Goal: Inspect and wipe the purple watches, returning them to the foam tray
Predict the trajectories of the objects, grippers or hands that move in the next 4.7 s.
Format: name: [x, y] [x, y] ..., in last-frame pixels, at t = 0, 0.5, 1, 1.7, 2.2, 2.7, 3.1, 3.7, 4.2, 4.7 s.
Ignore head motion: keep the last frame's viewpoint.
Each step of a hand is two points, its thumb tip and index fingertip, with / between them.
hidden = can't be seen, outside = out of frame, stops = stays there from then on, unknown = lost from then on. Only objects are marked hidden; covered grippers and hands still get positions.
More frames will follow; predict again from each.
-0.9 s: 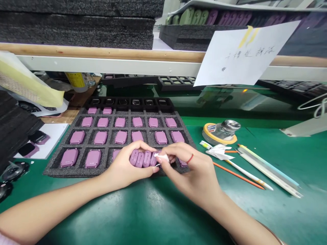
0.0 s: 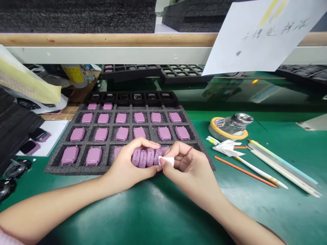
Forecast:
stack of purple watches: [147, 158] [147, 158] [143, 155] [141, 158] [145, 166] [142, 183] [139, 188] [140, 178] [145, 175] [133, 175]
small folded white wipe: [167, 161] [170, 148] [216, 156] [215, 160] stops
crumpled white cloth: [227, 148] [227, 148] [227, 148] [157, 158] [200, 136] [217, 149] [243, 169] stops
left hand: [163, 166]/[156, 150] [161, 168]/[155, 151] [158, 164]/[154, 147] [158, 167]/[155, 150] [167, 185]/[159, 158] [172, 210]/[161, 168] [168, 216]/[163, 169] [164, 218]/[160, 148] [173, 222]/[170, 148] [170, 215]/[167, 165]
right hand: [159, 159]/[169, 162] [164, 147]/[176, 150] [219, 153]/[221, 151] [164, 162]/[157, 164] [209, 132]/[206, 135] [196, 144]/[169, 127] [159, 170]/[129, 127] [115, 211]/[130, 122] [125, 183]/[146, 100] [123, 188]/[130, 113]

